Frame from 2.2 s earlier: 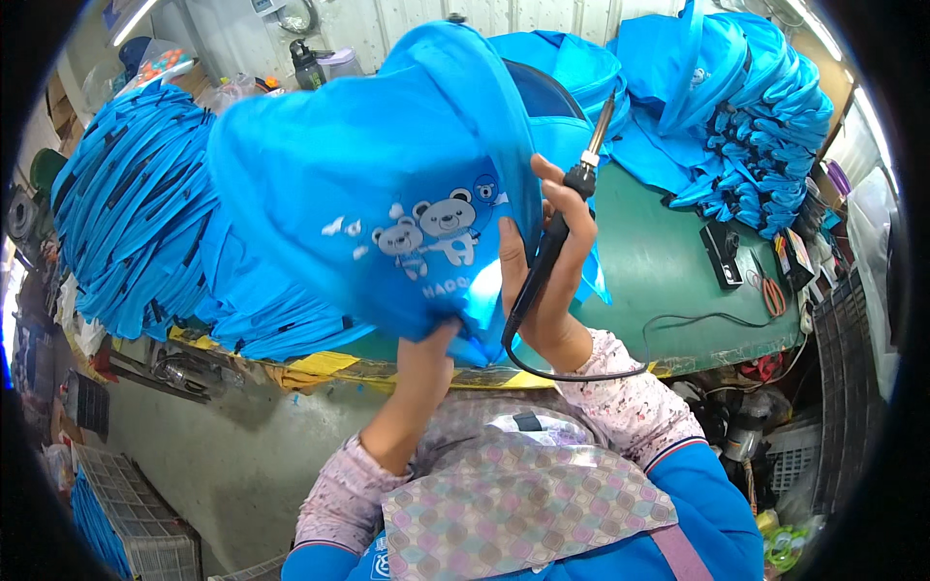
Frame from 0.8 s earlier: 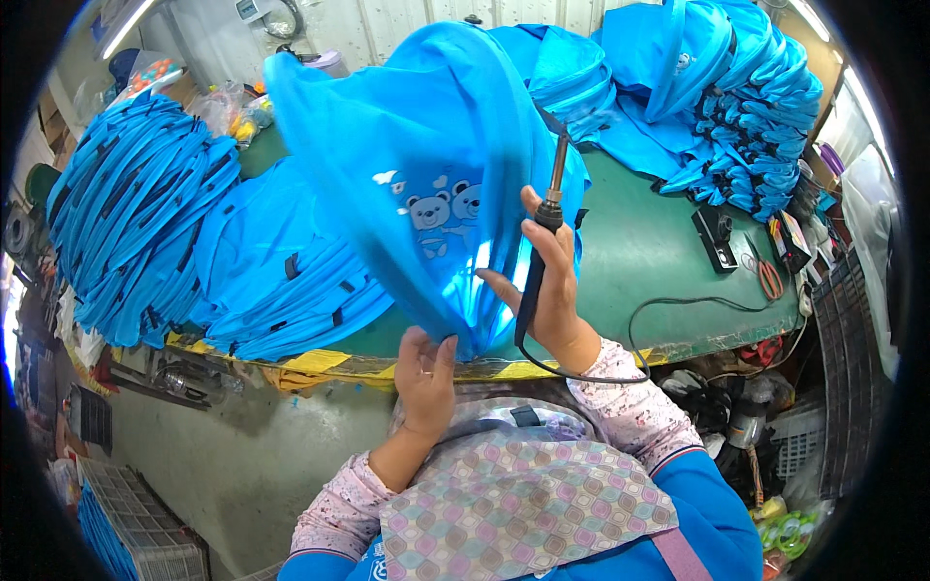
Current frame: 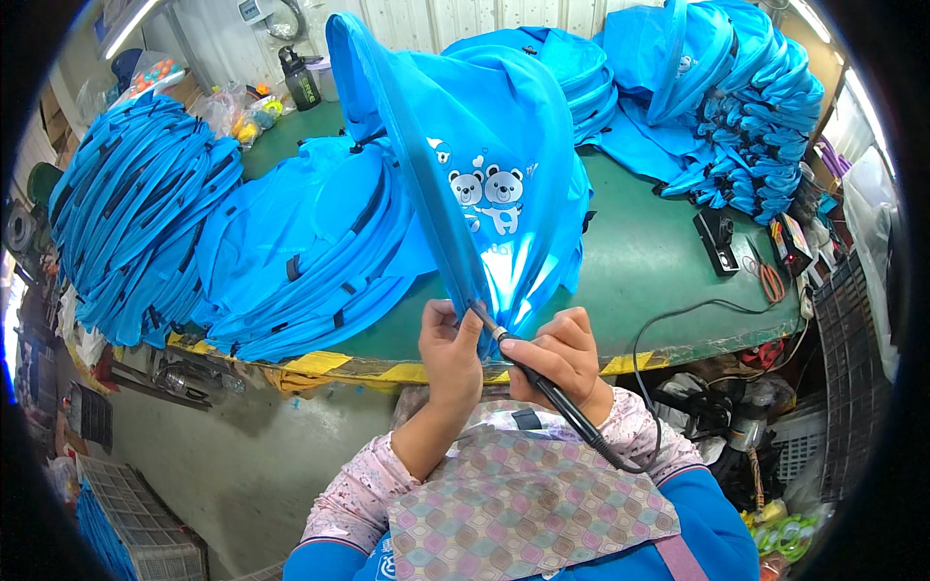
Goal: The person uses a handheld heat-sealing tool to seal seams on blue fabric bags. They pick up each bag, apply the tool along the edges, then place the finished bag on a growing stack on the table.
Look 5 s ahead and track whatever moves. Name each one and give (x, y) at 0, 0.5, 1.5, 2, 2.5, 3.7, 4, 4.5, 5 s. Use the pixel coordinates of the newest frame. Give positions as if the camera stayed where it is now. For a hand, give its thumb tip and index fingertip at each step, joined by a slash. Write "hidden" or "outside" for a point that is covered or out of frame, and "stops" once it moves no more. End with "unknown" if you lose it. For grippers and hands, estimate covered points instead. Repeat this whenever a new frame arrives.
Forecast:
black soldering iron: (529, 369) (617, 237) (636, 184) (588, 234) (600, 253) (607, 115) (602, 145) (588, 357) (572, 352)
blue fabric canopy bag: (472, 174) (502, 139) (501, 43) (523, 36) stops
blue fabric canopy bag: (305, 225) (305, 225) (305, 225) (305, 225) (318, 213) (418, 193) (463, 171) (458, 175) (467, 171)
left hand: (475, 310)/(463, 309) (472, 314)/(446, 288) (491, 128)/(493, 100) (321, 287)/(315, 256) (323, 253)/(313, 240) (482, 349)/(478, 322) (483, 299)/(477, 298) (502, 310)/(496, 279) (508, 307)/(501, 287)
right hand: (509, 355)/(505, 343) (589, 230)/(621, 206) (603, 215)/(629, 186) (564, 273)/(578, 240) (564, 293)/(584, 254) (519, 152)/(586, 100) (529, 177)/(576, 136) (572, 357)/(577, 338) (552, 343)/(556, 326)

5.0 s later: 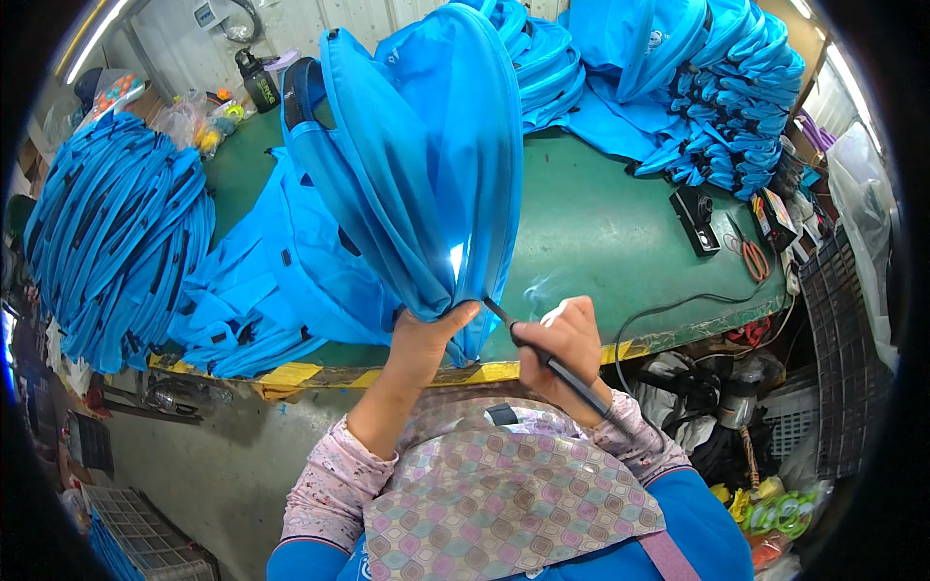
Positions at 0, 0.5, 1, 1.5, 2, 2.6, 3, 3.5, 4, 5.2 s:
black soldering iron: (541, 353) (513, 256) (490, 270) (487, 263) (511, 374) (597, 265) (561, 164) (687, 174) (549, 178) (508, 354)
blue fabric canopy bag: (418, 167) (423, 170) (410, 185) (414, 179) (435, 174) (430, 183) (409, 187) (361, 111) (374, 199) (402, 179)
left hand: (473, 306)/(465, 284) (442, 316)/(438, 300) (403, 314)/(399, 289) (455, 310)/(444, 286) (458, 304)/(445, 291) (451, 313)/(436, 297) (380, 237)/(336, 213) (280, 21)/outside (431, 425)/(427, 396) (436, 295)/(425, 273)
right hand: (520, 344)/(521, 327) (482, 287)/(482, 264) (469, 304)/(450, 289) (467, 298)/(452, 278) (482, 357)/(481, 338) (540, 286)/(570, 252) (522, 199)/(532, 165) (644, 124)/(685, 93) (495, 199)/(527, 156) (479, 337)/(478, 320)

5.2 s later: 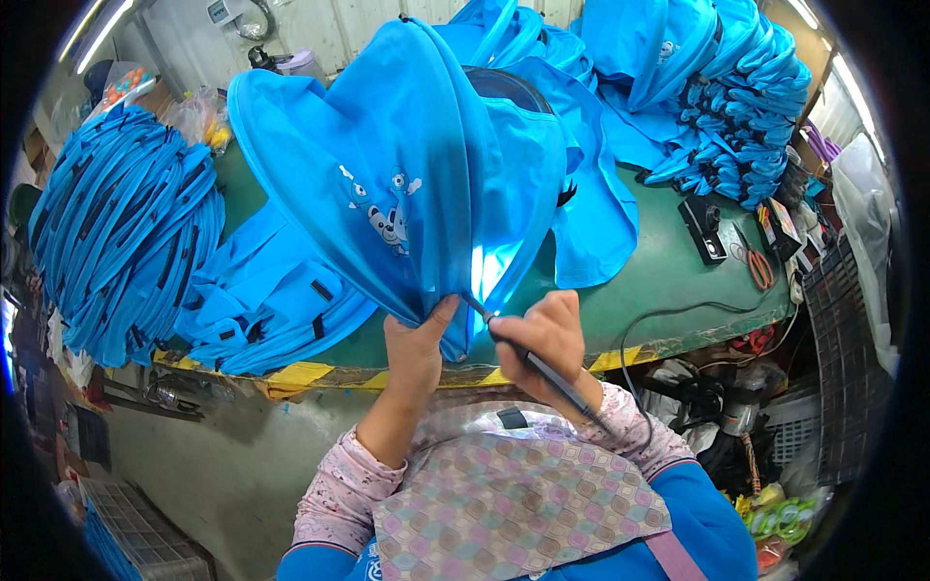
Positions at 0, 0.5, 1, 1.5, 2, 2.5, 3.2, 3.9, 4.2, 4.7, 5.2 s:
black soldering iron: (526, 356) (533, 223) (561, 314) (508, 378) (594, 221) (622, 160) (628, 207) (561, 244) (565, 246) (485, 151) (563, 174)
blue fabric canopy bag: (421, 182) (410, 196) (456, 190) (460, 181) (456, 179) (472, 12) (529, 36) stops
blue fabric canopy bag: (276, 283) (276, 283) (276, 283) (276, 283) (276, 283) (276, 283) (276, 283) (314, 254) (311, 227) (340, 215) (395, 197)
left hand: (453, 297)/(442, 275) (435, 336)/(427, 319) (447, 309)/(432, 301) (456, 306)/(433, 304) (450, 308)/(424, 289) (395, 116)/(347, 81) (495, 159)/(510, 129) (336, 335)/(307, 331) (198, 244)/(207, 267) (268, 318)/(279, 303) (448, 308)/(445, 280)
right hand: (497, 339)/(497, 322) (477, 271)/(503, 229) (526, 326)/(537, 292) (479, 358)/(480, 334) (567, 211)/(598, 183) (560, 212)/(604, 156) (601, 234)/(620, 204) (534, 283)/(548, 247) (539, 285)/(550, 249) (417, 204)/(473, 141) (488, 210)/(551, 171)

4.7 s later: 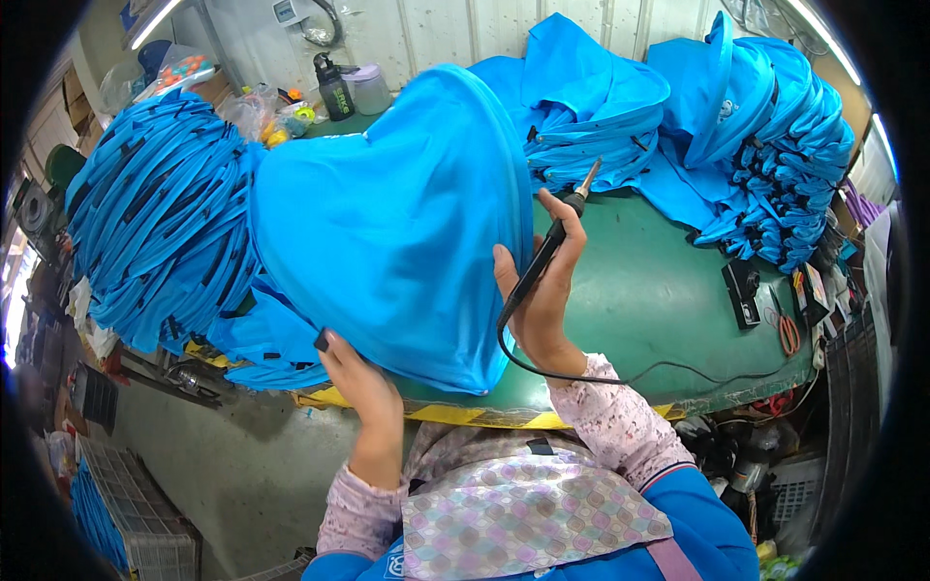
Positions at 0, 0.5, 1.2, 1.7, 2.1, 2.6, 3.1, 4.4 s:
black soldering iron: (567, 214) (638, 249) (602, 409) (622, 372) (581, 298) (548, 298) (574, 409) (702, 262)
blue fabric canopy bag: (400, 240) (483, 246) (536, 242) (541, 233) (527, 237) (522, 239) (529, 235) (492, 221)
left hand: (324, 339)/(334, 323) (504, 352)/(503, 324) (538, 343)/(534, 313) (537, 342)/(527, 317) (499, 347)/(483, 315) (512, 344)/(506, 323) (519, 346)/(511, 330) (397, 112)/(405, 67)
right hand: (496, 255)/(556, 202) (565, 274)/(627, 244) (583, 395)/(592, 381) (593, 370)/(602, 353) (557, 321)/(557, 302) (523, 331)/(535, 307) (550, 393)/(558, 379) (627, 277)/(690, 249)

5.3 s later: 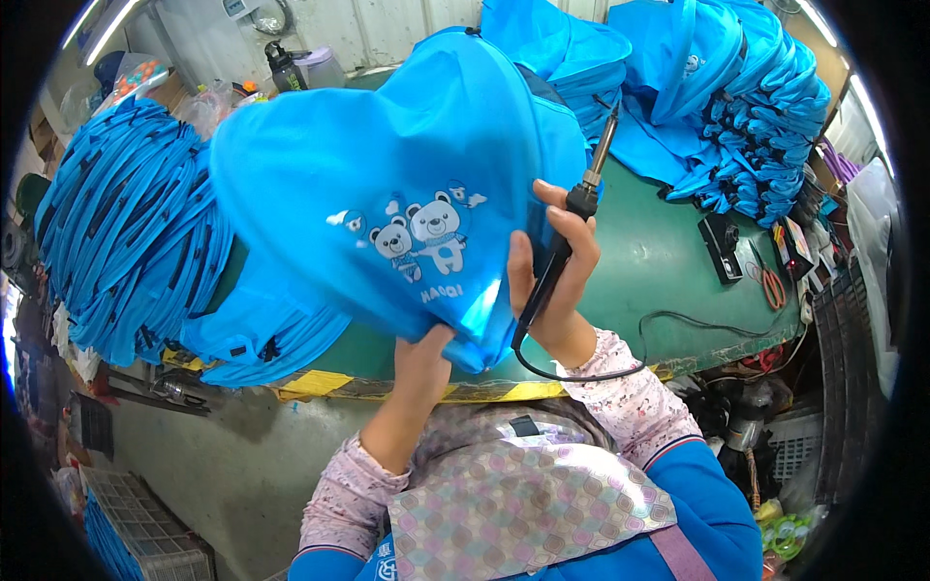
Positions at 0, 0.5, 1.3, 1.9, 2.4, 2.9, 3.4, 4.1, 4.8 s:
black soldering iron: (578, 206) (545, 379) (549, 243) (562, 368) (563, 329) (591, 207) (643, 214) (577, 245) (517, 238)
blue fabric canopy bag: (407, 196) (443, 190) (441, 190) (488, 191) (487, 184) (469, 170) outside (560, 56) (560, 56)
blue fabric canopy bag: (269, 320) (269, 320) (269, 320) (269, 320) (269, 320) (269, 320) (269, 320) (269, 320) (217, 195)
left hand: (449, 321)/(443, 298) (467, 310)/(446, 273) (455, 322)/(436, 310) (481, 311)/(465, 309) (483, 315)/(468, 306) (487, 313)/(444, 284) (462, 53)/(449, 19) (361, 274)/(347, 249) (155, 162)/(175, 165)
right hand: (515, 236)/(549, 210) (518, 370)/(523, 347) (507, 286)/(518, 250) (526, 361)/(533, 338) (528, 332)/(533, 310) (538, 222)/(586, 181) (597, 238)/(636, 208) (545, 277)/(564, 241) (487, 284)/(494, 239)

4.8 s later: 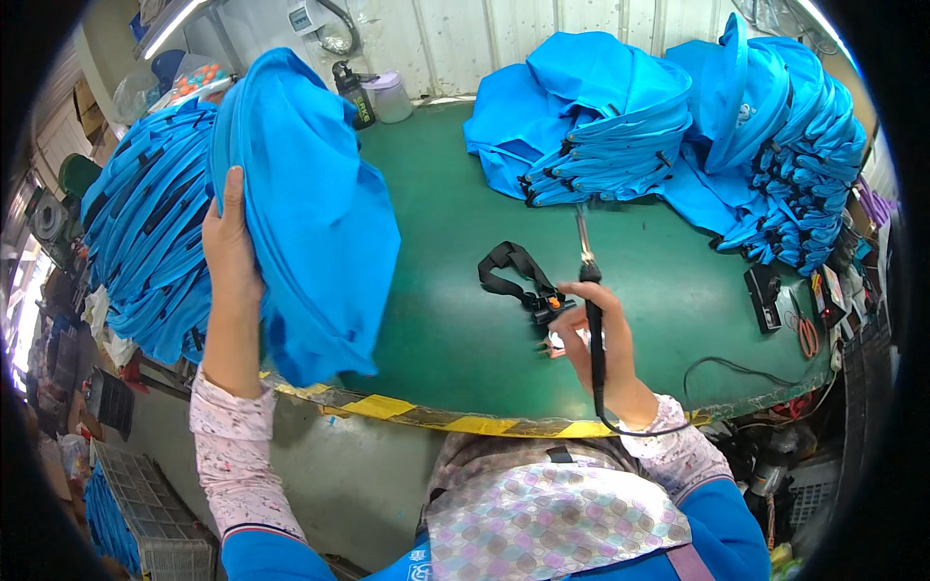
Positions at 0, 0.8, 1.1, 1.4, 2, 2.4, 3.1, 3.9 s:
black soldering iron: (591, 288) (657, 236) (652, 249) (665, 370) (627, 396) (618, 295) (602, 316) (615, 390)
blue fabric canopy bag: (308, 218) (522, 261) (558, 253) (548, 249) (557, 252) (560, 260) (542, 268) (542, 263)
left hand: (237, 173)/(252, 178) (550, 393)/(541, 382) (547, 346)/(548, 331) (559, 355)/(555, 333) (556, 354)/(545, 325) (533, 355)/(512, 327) (536, 365)/(526, 343) (533, 365)/(523, 344)
right hand: (558, 327)/(572, 288) (601, 261)/(641, 232) (588, 282)/(639, 251) (635, 370)/(653, 345) (604, 387)/(611, 374) (583, 319)/(603, 299) (567, 347)/(580, 325) (584, 388)/(592, 368)

